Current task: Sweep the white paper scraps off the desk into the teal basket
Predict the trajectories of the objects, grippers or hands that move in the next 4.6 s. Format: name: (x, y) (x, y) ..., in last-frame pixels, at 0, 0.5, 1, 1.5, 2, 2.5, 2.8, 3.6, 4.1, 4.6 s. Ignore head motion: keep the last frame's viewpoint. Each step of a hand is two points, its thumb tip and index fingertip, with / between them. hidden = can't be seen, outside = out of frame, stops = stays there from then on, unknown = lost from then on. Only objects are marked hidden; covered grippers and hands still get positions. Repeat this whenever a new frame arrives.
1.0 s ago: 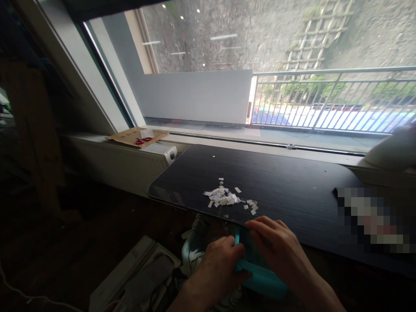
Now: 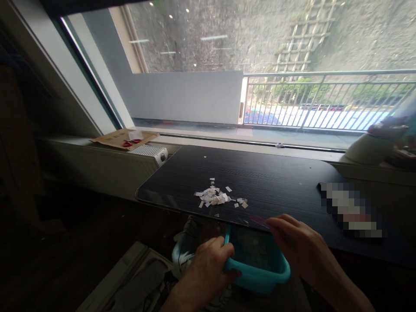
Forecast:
teal plastic basket: (256, 256) (255, 255) (254, 257) (244, 262) (252, 259) (252, 259) (253, 260) (255, 262) (256, 262) (263, 265)
translucent pink plastic protractor: (261, 222) (259, 222) (257, 230) (225, 219) (257, 212) (258, 210) (268, 218) (273, 230) (275, 231) (256, 208)
left hand: (234, 272)/(230, 263) (232, 270)/(228, 263) (230, 269)/(226, 263) (230, 272)/(226, 258) (230, 282)/(226, 269) (225, 279)/(225, 269) (226, 279)/(226, 271) (228, 278)/(228, 272) (230, 280)/(229, 272) (238, 286)/(233, 274)
right hand: (274, 228)/(265, 224) (271, 226)/(262, 223) (268, 238)/(259, 235) (236, 225)/(227, 223) (268, 216)/(261, 214) (267, 217)/(260, 216) (279, 226)/(271, 224) (286, 238)/(277, 237) (288, 238)/(278, 237) (266, 213)/(258, 212)

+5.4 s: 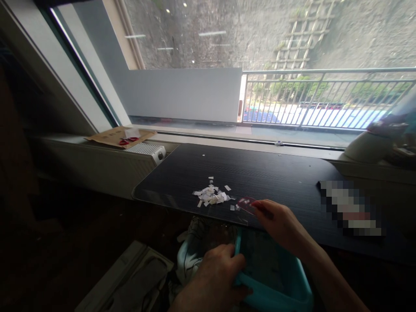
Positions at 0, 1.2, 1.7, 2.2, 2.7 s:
translucent pink plastic protractor: (248, 205) (255, 209) (243, 214) (241, 206) (241, 223)
right hand: (257, 210)/(251, 209) (260, 212)/(257, 214) (252, 216)/(246, 217) (249, 211)/(244, 211) (255, 228)/(248, 230)

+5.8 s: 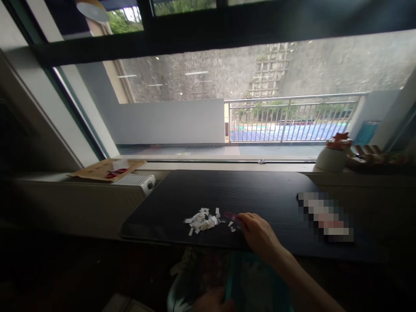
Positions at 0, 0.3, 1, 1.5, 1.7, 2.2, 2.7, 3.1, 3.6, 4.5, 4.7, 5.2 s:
teal plastic basket: hidden (254, 287) (288, 307) (288, 308) (286, 302) (284, 304) (280, 300) (273, 300) (254, 292) (243, 293) (243, 289) (243, 288)
translucent pink plastic protractor: (232, 218) (251, 226) (254, 242) (254, 237) (249, 223) (244, 233) (245, 226) (248, 226) (239, 224) (248, 231) (262, 249) (252, 234)
right hand: (245, 222)/(237, 222) (263, 230)/(256, 226) (267, 244)/(260, 242) (265, 240)/(258, 239) (259, 228)/(253, 226) (256, 235)/(251, 236) (255, 227)/(250, 227) (254, 226)/(251, 227) (249, 225)/(246, 225) (261, 232)/(254, 231) (272, 246)/(263, 247) (261, 236)/(253, 237)

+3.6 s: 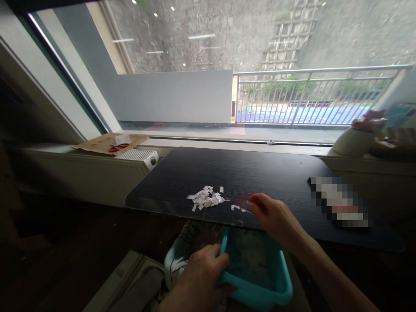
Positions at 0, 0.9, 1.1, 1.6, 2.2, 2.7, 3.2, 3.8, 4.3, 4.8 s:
teal plastic basket: (255, 264) (244, 265) (244, 261) (244, 260) (241, 259) (250, 264) (260, 273) (256, 265) (255, 265) (251, 268)
translucent pink plastic protractor: (244, 203) (254, 210) (267, 229) (257, 214) (236, 221) (236, 198) (229, 227) (232, 201) (233, 212) (228, 225)
left hand: (228, 286)/(224, 277) (216, 279)/(215, 275) (220, 280)/(217, 273) (217, 279)/(216, 273) (214, 276)/(212, 271) (227, 287)/(221, 274) (238, 288)/(232, 268) (232, 289)/(226, 271) (236, 293)/(228, 270) (234, 286)/(226, 268)
right hand: (255, 205)/(251, 205) (268, 212)/(260, 211) (278, 227)/(269, 227) (267, 217)/(258, 217) (248, 218)/(239, 220) (247, 202)/(241, 200) (242, 223)/(235, 225) (243, 205)/(238, 205) (244, 216)/(238, 215) (239, 226)/(233, 229)

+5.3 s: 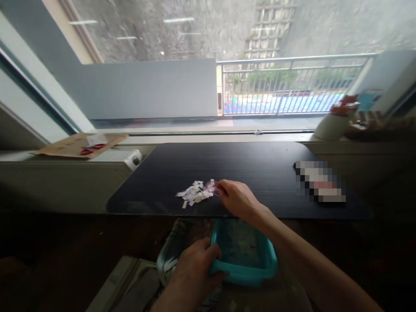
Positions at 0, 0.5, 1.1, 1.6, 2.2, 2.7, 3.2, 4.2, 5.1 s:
translucent pink plastic protractor: (211, 186) (210, 190) (218, 193) (220, 195) (229, 198) (227, 198) (241, 187) (249, 189) (249, 189)
left hand: (216, 271)/(218, 264) (219, 274)/(219, 265) (225, 280)/(220, 267) (222, 279)/(218, 268) (221, 280)/(217, 269) (221, 279)/(218, 269) (222, 280)/(220, 270) stops
right hand: (221, 189)/(219, 193) (222, 189)/(220, 192) (230, 193)/(227, 195) (234, 194)/(230, 196) (241, 197)/(239, 201) (239, 196)/(236, 198) (240, 190)/(237, 184) (227, 202)/(228, 202) (233, 197)/(225, 198)

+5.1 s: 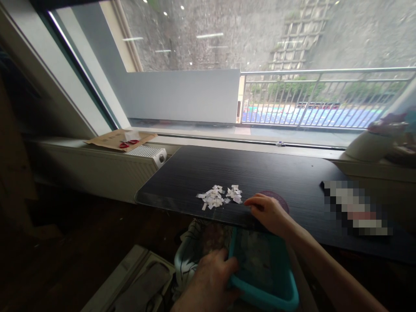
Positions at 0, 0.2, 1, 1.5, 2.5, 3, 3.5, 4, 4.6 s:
teal plastic basket: (261, 267) (262, 267) (259, 267) (257, 265) (249, 261) (245, 261) (241, 262) (246, 264) (275, 273)
translucent pink plastic protractor: (274, 202) (274, 202) (271, 197) (272, 226) (240, 201) (243, 207) (243, 214) (244, 203) (239, 197)
left hand: (234, 293)/(234, 280) (233, 293)/(234, 281) (227, 287)/(230, 280) (226, 289)/(227, 280) (223, 284)/(223, 274) (218, 287)/(217, 275) (213, 286)/(213, 276) (219, 290)/(217, 280) (250, 311)/(246, 287)
right hand: (253, 207)/(244, 206) (255, 207)/(250, 208) (274, 206)/(272, 192) (281, 230)/(269, 228) (249, 200)/(240, 195) (251, 205)/(241, 201) (252, 213)/(241, 210) (254, 202)/(244, 197) (248, 199)/(240, 195)

